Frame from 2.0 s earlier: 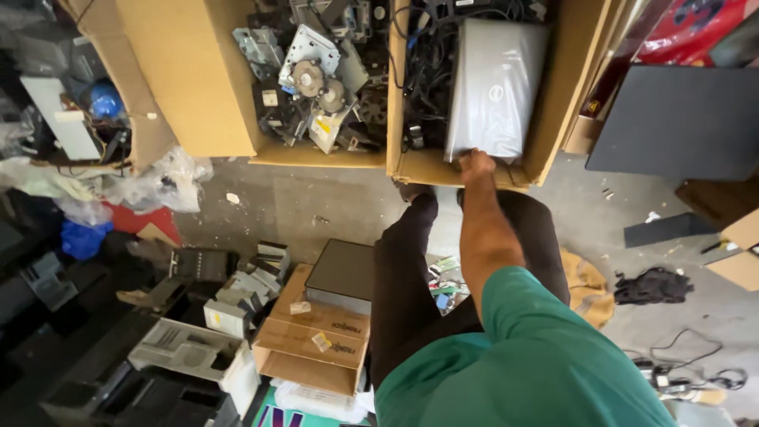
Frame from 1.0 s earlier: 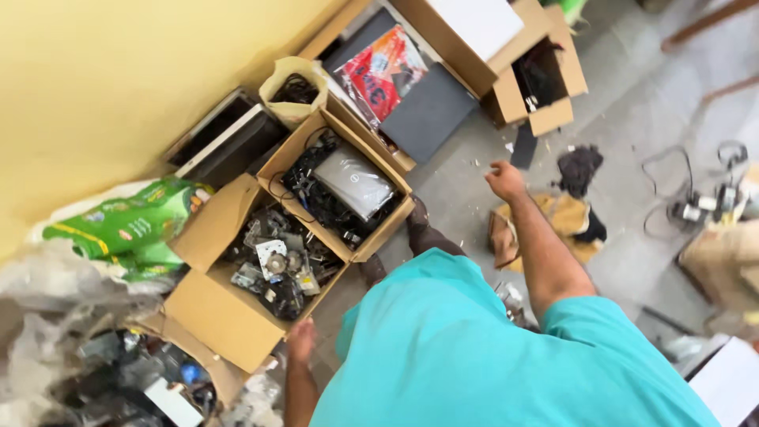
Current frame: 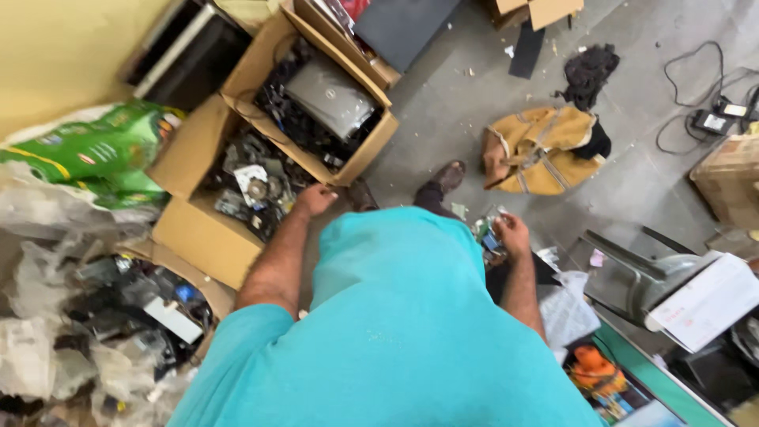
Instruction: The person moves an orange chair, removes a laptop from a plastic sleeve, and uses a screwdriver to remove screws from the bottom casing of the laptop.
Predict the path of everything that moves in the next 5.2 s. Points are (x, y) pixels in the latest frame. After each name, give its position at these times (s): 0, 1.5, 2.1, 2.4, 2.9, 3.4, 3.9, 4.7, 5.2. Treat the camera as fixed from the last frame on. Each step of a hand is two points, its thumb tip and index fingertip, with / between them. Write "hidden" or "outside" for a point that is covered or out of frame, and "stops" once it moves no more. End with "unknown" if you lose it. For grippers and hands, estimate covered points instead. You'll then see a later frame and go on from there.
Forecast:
left hand: (341, 192)/(332, 188) (397, 66)/(386, 65) (420, 76)/(407, 76) (410, 94)/(394, 93) (407, 110)/(392, 108) (420, 112)/(405, 104) (436, 112)/(417, 103) outside outside
right hand: (493, 214)/(498, 208) (555, 147)/(559, 147) (541, 180)/(544, 183) (548, 183)/(550, 185) (551, 185)/(556, 186) (534, 223)/(541, 220) (566, 209)/(568, 210) (639, 114)/(644, 119) (636, 105)/(636, 113)

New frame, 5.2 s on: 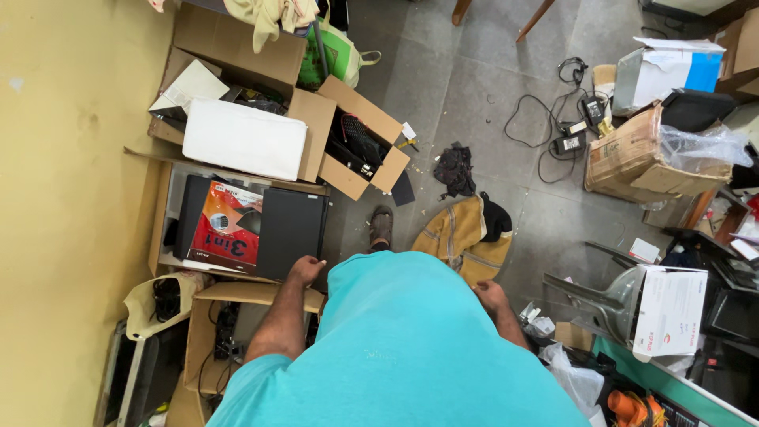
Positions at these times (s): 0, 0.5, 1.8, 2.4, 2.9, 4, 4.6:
orange plastic chair: (504, 9) (504, 9) (504, 9) (504, 9) (504, 9) outside outside
left hand: (328, 258)/(317, 257) (316, 235)/(306, 234) (365, 207)/(351, 205) (520, 70)/(494, 52) outside outside outside
right hand: (464, 281)/(473, 276) (460, 270)/(470, 259) (512, 252)/(507, 259) (645, 157)/(648, 153) (682, 116)/(681, 116) outside outside

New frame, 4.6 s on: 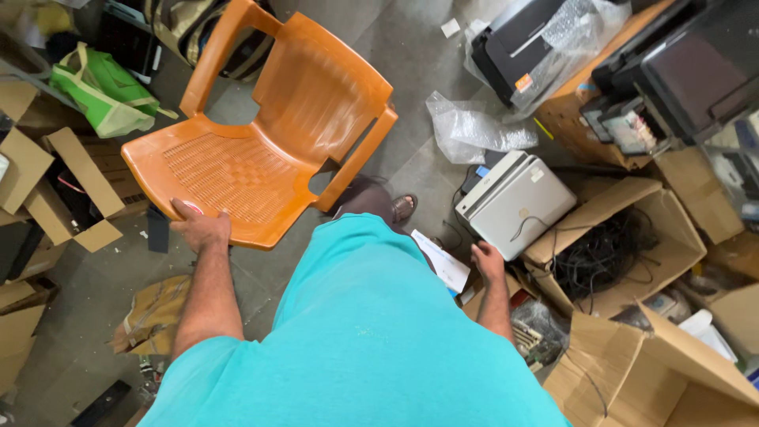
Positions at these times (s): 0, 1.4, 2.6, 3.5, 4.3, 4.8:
left hand: (225, 214)/(168, 202) (260, 178)/(210, 178) (411, 77)/(378, 82) outside outside outside
right hand: (467, 237)/(472, 234) (537, 98)/(539, 95) outside outside outside outside

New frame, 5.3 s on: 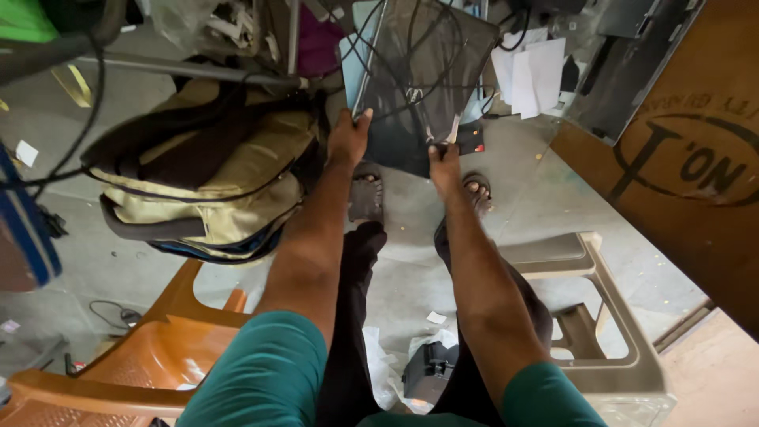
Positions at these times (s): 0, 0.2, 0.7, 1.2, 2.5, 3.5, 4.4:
black Dell laptop: (417, 89) (422, 101) (433, 354) outside hidden hidden outside
clear plastic sleeve: (417, 89) (422, 101) (434, 343) outside hidden hidden outside
left hand: (369, 108)/(350, 110) (370, 127)/(350, 128) (360, 356)/(337, 347) outside unknown
right hand: (429, 125)/(448, 122) (440, 165)/(441, 158) (482, 403)/(474, 368) outside unknown

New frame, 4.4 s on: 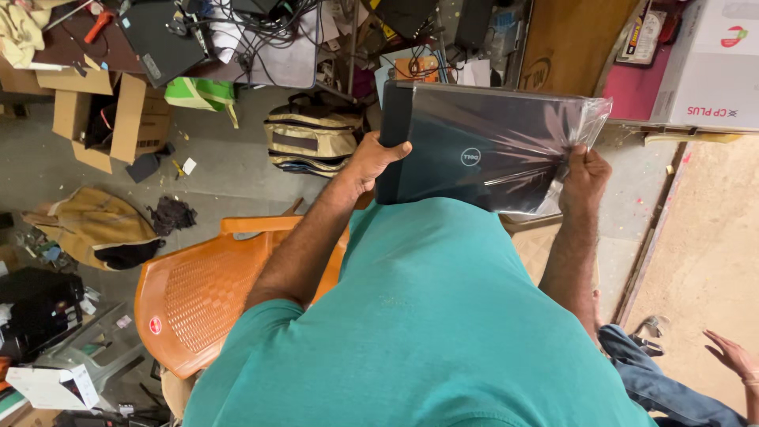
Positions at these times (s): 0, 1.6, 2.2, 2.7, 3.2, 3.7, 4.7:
black Dell laptop: (471, 152) (281, 260) (281, 207) (381, 126) (560, 135) (661, 100) outside
clear plastic sleeve: (516, 145) hidden outside stops
left hand: (409, 145)/(406, 142) (273, 292)/(270, 291) (268, 231)/(264, 227) (345, 149)/(339, 137) (514, 142)/(510, 125) (617, 95)/(605, 82) outside/(755, 72)

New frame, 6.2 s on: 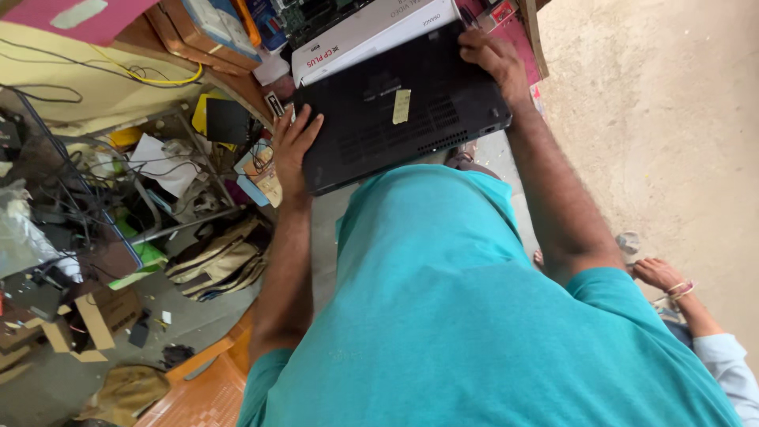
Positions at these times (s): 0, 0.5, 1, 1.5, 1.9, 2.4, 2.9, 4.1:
black Dell laptop: (401, 109) (397, 100) (397, 108) (394, 96) (393, 97) (401, 108) stops
left hand: (322, 138)/(321, 118) (334, 138)/(334, 117) (326, 139)/(337, 119) (341, 125)/(324, 103) (331, 129)/(313, 107) (330, 169)/(328, 158) (359, 182)/(344, 166) (362, 174)/(332, 154)
right hand: (468, 69)/(464, 54) (477, 59)/(467, 35) (498, 109)/(495, 106) (485, 103)/(488, 84) (481, 106)/(486, 87) (482, 113)/(486, 98) (488, 109)/(488, 102) (476, 108)/(488, 86)

